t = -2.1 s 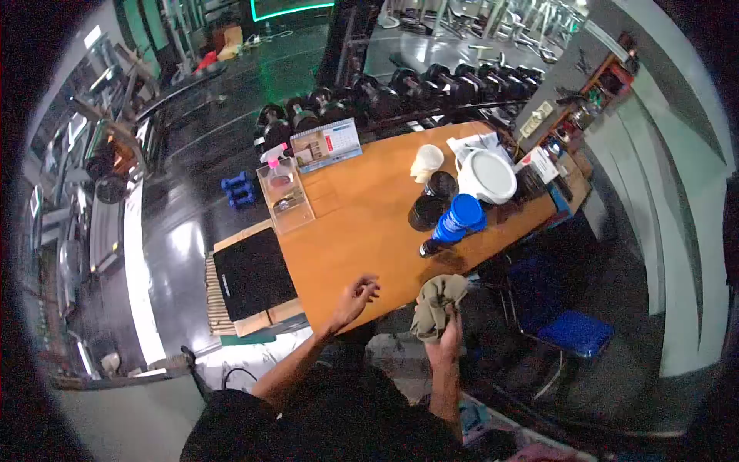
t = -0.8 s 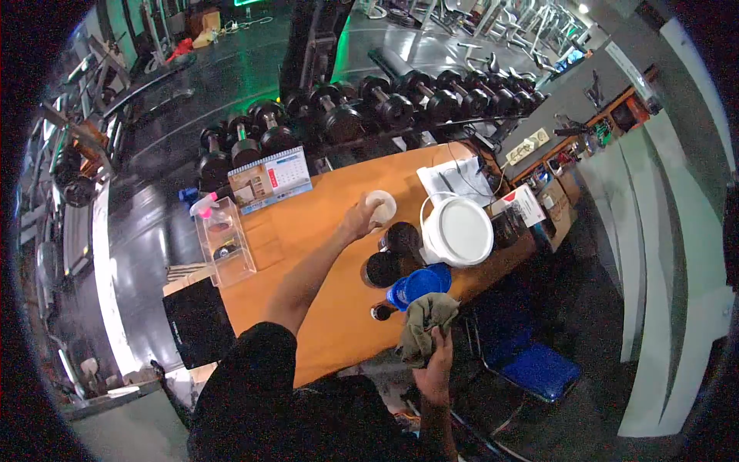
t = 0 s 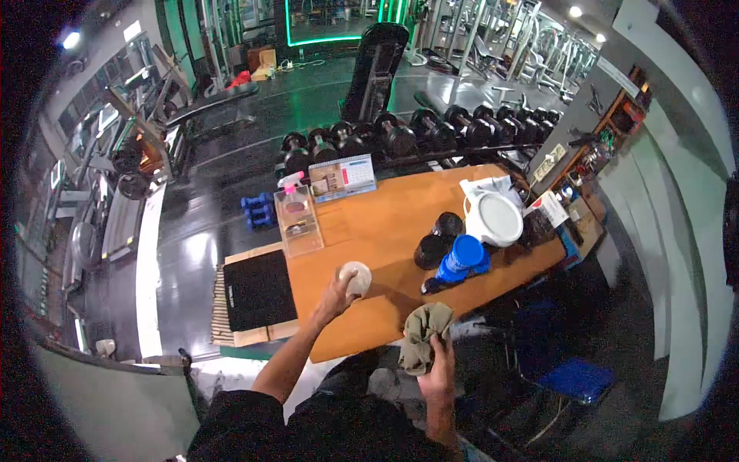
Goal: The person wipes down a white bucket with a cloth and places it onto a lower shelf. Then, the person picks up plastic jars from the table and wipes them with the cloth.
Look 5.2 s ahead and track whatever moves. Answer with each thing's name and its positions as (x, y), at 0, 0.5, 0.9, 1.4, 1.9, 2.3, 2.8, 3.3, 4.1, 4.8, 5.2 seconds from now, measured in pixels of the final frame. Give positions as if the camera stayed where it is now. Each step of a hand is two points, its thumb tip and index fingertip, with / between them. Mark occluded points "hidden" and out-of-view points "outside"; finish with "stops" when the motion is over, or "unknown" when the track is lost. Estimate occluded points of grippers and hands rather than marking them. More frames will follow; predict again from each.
olive green cloth: (424, 335) (401, 367) (375, 342) (347, 337) (323, 320) (311, 319) (311, 324) (290, 326) (265, 320) (346, 320) (320, 294)
clear plastic jar with yellow label: (354, 280) (328, 307) (333, 311) (336, 302) (303, 285) (294, 291) (289, 284) (265, 278) (269, 281) (287, 284) (287, 290)
left hand: (358, 295)/(355, 271) (336, 325)/(326, 302) (325, 332)/(306, 297) (326, 322)/(334, 308) (281, 288)/(290, 277) (258, 287)/(277, 277) (245, 279)/(260, 272) (238, 308)/(248, 268) (239, 302)/(251, 272) (259, 319)/(262, 268) (262, 325)/(266, 275)
right hand: (435, 336)/(433, 322) (411, 369)/(416, 350) (377, 347)/(390, 332) (350, 339)/(368, 330) (326, 323)/(345, 311) (312, 320)/(328, 309) (298, 338)/(307, 329) (286, 330)/(308, 322) (264, 328)/(276, 304) (344, 326)/(369, 317) (310, 295)/(335, 283)

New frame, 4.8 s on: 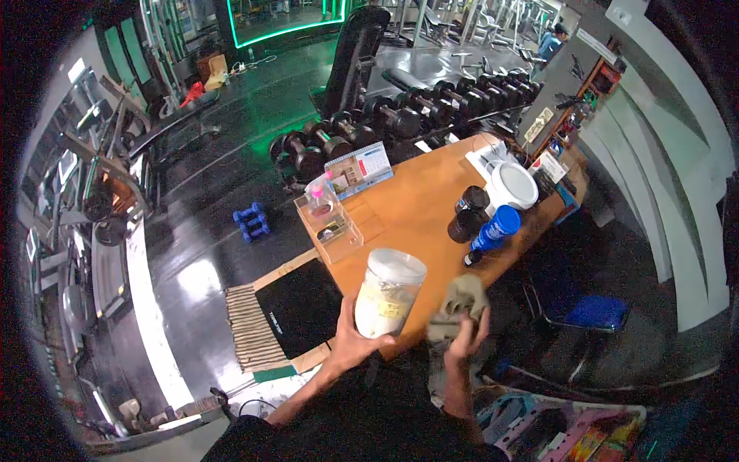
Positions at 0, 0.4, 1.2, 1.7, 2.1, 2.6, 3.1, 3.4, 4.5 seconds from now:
olive green cloth: (457, 310) (439, 293) (420, 333) (402, 352) (409, 323) (410, 315) (411, 337) (419, 324) (366, 332)
clear plastic jar with yellow label: (388, 295) (393, 301) (375, 294) (374, 302) (382, 316) (372, 326) (366, 315) (382, 316) (359, 307)
left hand: (396, 341)/(362, 287) (406, 346)/(370, 293) (383, 329)/(359, 295) (380, 332)/(357, 300) (376, 342)/(364, 316) (360, 351)/(347, 319) (343, 337)/(353, 314) (357, 339)/(370, 308) (336, 319)/(354, 310)
right hand: (460, 315)/(476, 299) (432, 298)/(448, 278) (417, 334)/(422, 311) (401, 351)/(402, 333) (408, 336)/(406, 313) (402, 323)/(405, 295) (406, 338)/(409, 315) (411, 327)/(417, 306) (365, 346)/(360, 324)

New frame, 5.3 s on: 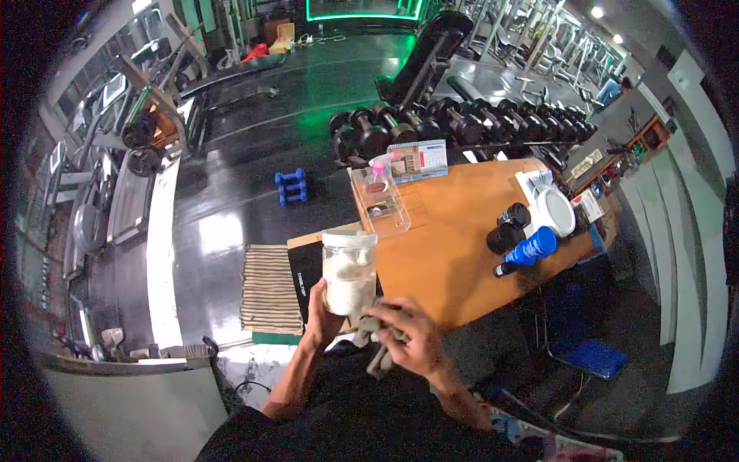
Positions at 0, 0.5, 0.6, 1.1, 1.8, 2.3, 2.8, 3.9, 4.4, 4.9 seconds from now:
olive green cloth: (376, 335) (375, 334) (388, 323) (385, 342) (398, 325) (414, 356) (388, 351) (419, 338) (396, 343) (418, 331)
clear plastic jar with yellow label: (349, 273) (357, 271) (363, 275) (366, 272) (387, 286) (384, 297) (378, 293) (375, 297) (378, 269) (377, 283)
left hand: (323, 280)/(351, 272) (333, 280)/(359, 280) (343, 287)/(363, 281) (341, 281)/(365, 278) (357, 288)/(384, 290) (356, 293)/(387, 292) (346, 288)/(376, 285) (340, 296)/(367, 292) (348, 278)/(382, 267) (353, 298)/(383, 280)
right hand: (381, 330)/(370, 308) (380, 337)/(367, 316) (393, 314)/(386, 289) (395, 340)/(382, 317) (398, 337)/(388, 318) (416, 352)/(413, 328) (393, 360)/(382, 337) (428, 331)/(433, 320) (397, 344)/(403, 330) (408, 336)/(420, 322)

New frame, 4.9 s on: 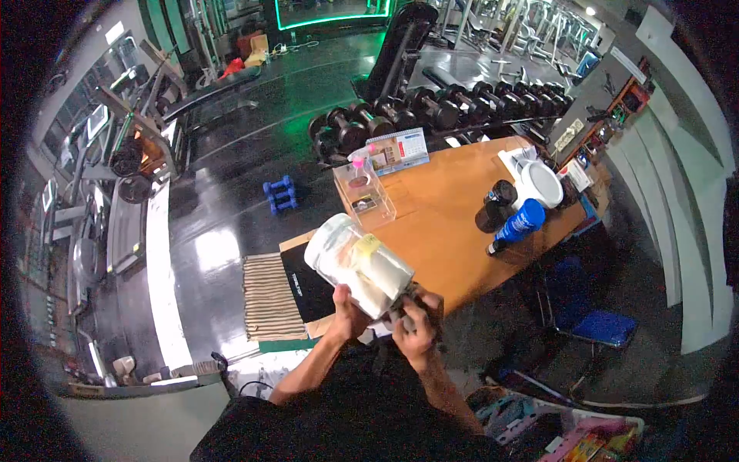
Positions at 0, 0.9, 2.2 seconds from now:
olive green cloth: (404, 308) (398, 270) (432, 279)
clear plastic jar with yellow label: (359, 266) (381, 309) (373, 280)
left hand: (335, 281)/(366, 264) (391, 334)/(375, 282) (335, 271)/(371, 265)
right hand: (395, 314)/(404, 299) (398, 277)/(399, 253) (441, 272)/(449, 264)

